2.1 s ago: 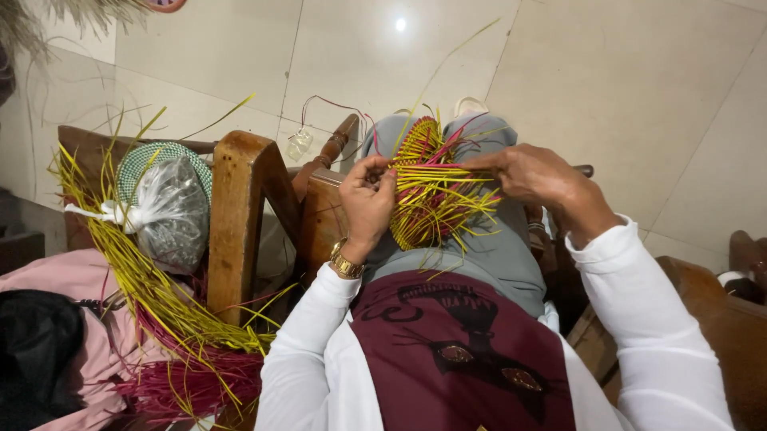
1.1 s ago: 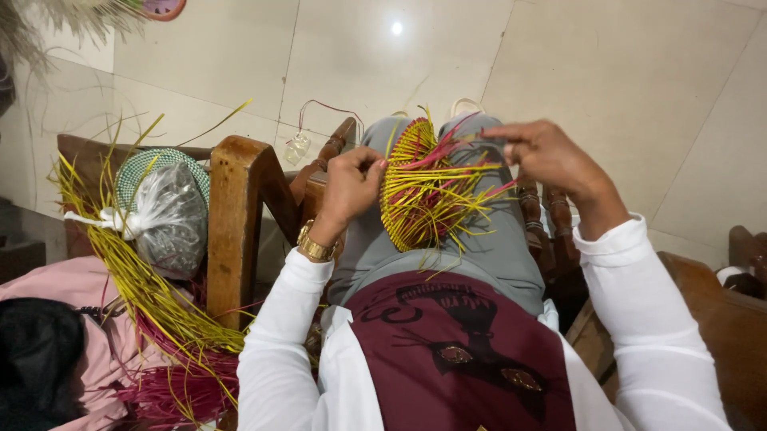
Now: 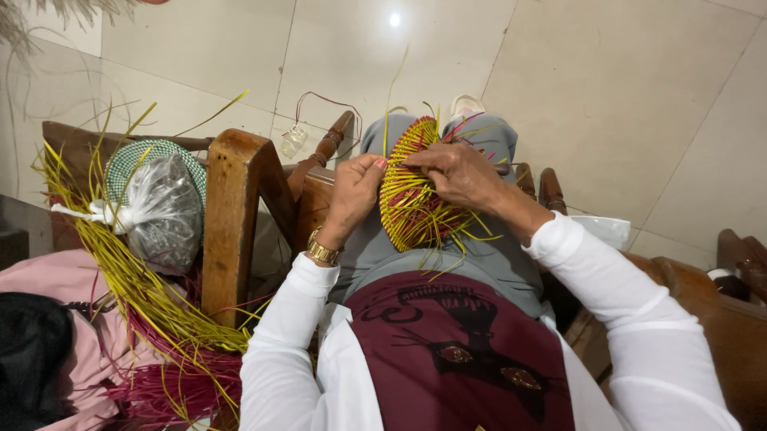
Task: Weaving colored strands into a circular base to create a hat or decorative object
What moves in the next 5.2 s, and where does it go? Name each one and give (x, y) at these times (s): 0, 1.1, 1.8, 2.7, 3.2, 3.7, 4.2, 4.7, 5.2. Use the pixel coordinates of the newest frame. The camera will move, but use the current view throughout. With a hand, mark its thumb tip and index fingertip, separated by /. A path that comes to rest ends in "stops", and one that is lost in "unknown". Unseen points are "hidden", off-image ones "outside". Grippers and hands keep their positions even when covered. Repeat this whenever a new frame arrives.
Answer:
left hand: (384, 158)/(397, 168) (385, 158)/(392, 172) (387, 165)/(391, 174) (361, 191)/(364, 207) (377, 184)/(380, 174) (374, 174)/(380, 170) (382, 171)/(387, 169) (398, 176)/(379, 145) (391, 177)/(362, 166)
right hand: (436, 168)/(399, 157) (428, 165)/(392, 160) (414, 173)/(396, 168) (408, 169)/(405, 164) (408, 168)/(406, 163) (407, 166)/(402, 164) (406, 165)/(401, 163) (419, 166)/(406, 162) (422, 168)/(408, 161)

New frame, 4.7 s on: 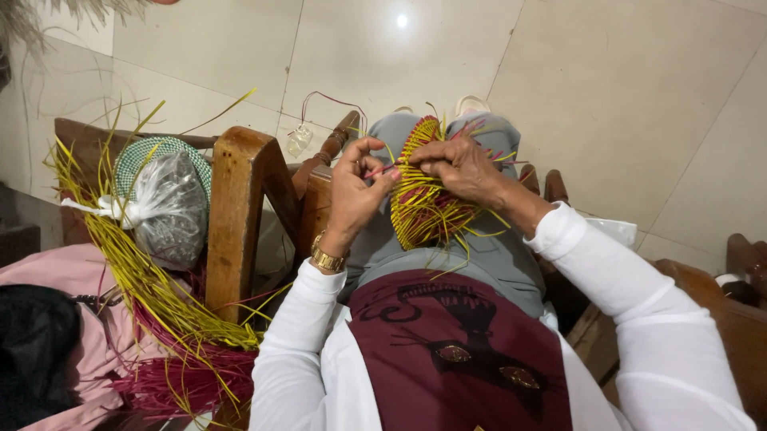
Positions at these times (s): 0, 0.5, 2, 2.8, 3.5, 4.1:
left hand: (401, 173)/(382, 143) (394, 175)/(366, 164) (382, 161)/(381, 157) (378, 165)/(376, 151) (380, 155)/(388, 156) (380, 159)/(391, 160)
right hand: (422, 164)/(409, 160) (425, 166)/(412, 159) (439, 176)/(396, 156) (480, 170)/(438, 171) (491, 173)/(453, 176) (404, 156)/(390, 150)

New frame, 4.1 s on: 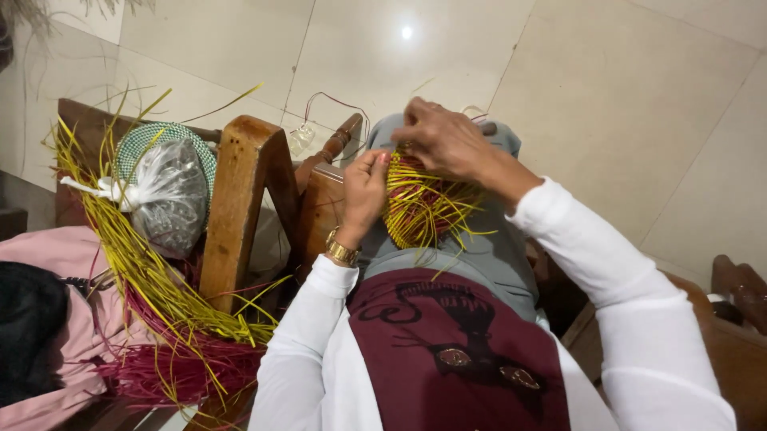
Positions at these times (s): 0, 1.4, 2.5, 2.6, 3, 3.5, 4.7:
single yellow straw strand: hidden (392, 135) (395, 136) (391, 123) (369, 48) (387, 86) (431, 21)
left hand: (385, 154)/(396, 155) (385, 154)/(394, 163) (399, 157)/(401, 159) (400, 152)/(403, 154) (367, 59)/(382, 47) (389, 25)/(423, 41) outside/(430, 3)
right hand: (409, 152)/(395, 146) (423, 165)/(402, 157) (407, 172)/(406, 167) (411, 171)/(408, 168) (410, 167)/(411, 168) (411, 171)/(409, 169) (416, 167)/(417, 165)

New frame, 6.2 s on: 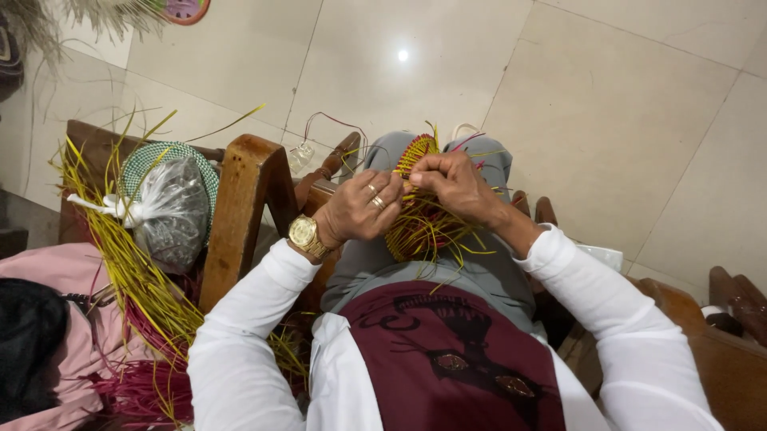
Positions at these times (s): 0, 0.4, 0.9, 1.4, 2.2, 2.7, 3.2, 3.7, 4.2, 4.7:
left hand: (409, 193)/(398, 195) (409, 186)/(400, 189) (408, 169)/(418, 146) (379, 178)/(382, 172) (371, 179)/(381, 172) (380, 177)/(387, 173) (388, 189)/(388, 168) (391, 149)/(388, 141) (410, 163)/(409, 156) (415, 162)/(415, 151)
right hand: (406, 173)/(404, 186) (408, 173)/(412, 185) (425, 158)/(425, 170) (418, 185)/(418, 180) (417, 184)/(399, 171) (415, 180)/(396, 170) (440, 186)/(398, 167) (485, 192)/(440, 181) (498, 201)/(454, 188) (503, 196)/(461, 186)

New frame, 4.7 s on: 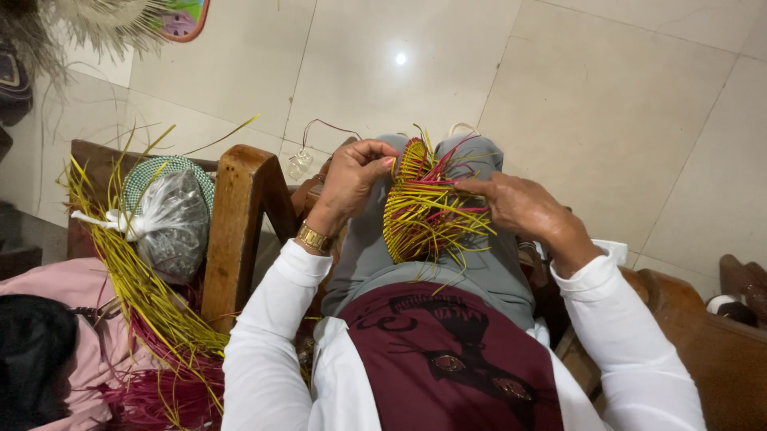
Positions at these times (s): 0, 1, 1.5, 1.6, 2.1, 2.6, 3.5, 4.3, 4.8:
left hand: (403, 162)/(403, 151) (394, 187)/(377, 192) (387, 179)/(374, 185) (391, 177)/(377, 184) (375, 179)/(374, 163) (383, 183)/(379, 174) (386, 181)/(389, 176) (389, 184)/(385, 168) (393, 182)/(395, 168)
right hand: (494, 192)/(452, 185) (515, 190)/(473, 181) (541, 147)/(523, 138) (519, 152)/(524, 125) (407, 186)/(409, 181) (407, 182)/(411, 182) (413, 182)/(419, 187) (413, 190)/(417, 194) (412, 186)/(412, 188)

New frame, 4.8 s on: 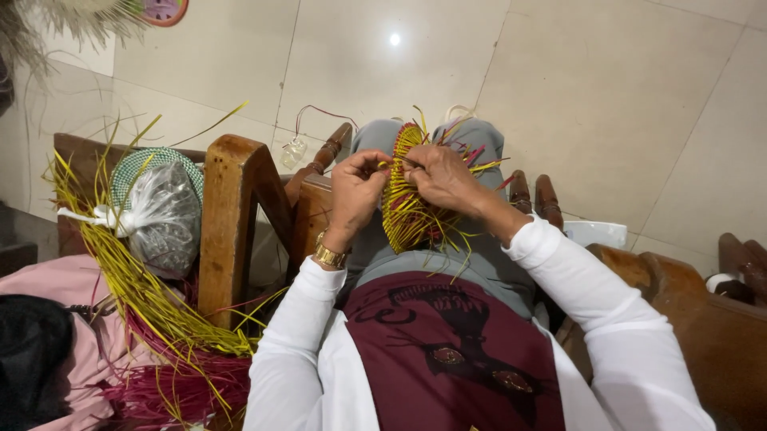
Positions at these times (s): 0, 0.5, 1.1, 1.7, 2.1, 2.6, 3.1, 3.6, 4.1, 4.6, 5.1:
yellow and magenta woven straw piece: (417, 192) (417, 192) (421, 192) (417, 192) (419, 192) (419, 192) (419, 190) (417, 190) (408, 188) (396, 194) (389, 196)
left hand: (388, 171)/(391, 157) (385, 164)/(391, 161) (392, 169)/(382, 177) (388, 174)/(386, 160) (394, 168)/(396, 161) (383, 170)/(397, 164) (387, 174)/(392, 151) (383, 168)/(382, 156) (365, 149)/(383, 171) (379, 190)/(377, 173) (359, 179)/(365, 175)
right hand: (408, 174)/(409, 177) (414, 171)/(412, 176) (423, 159)/(429, 173) (421, 161)/(431, 176) (419, 163)/(429, 176) (424, 160)/(429, 176) (440, 166)/(445, 171) (449, 164)/(453, 169) (406, 157)/(392, 147) (398, 172)/(394, 172) (395, 178)/(401, 173)

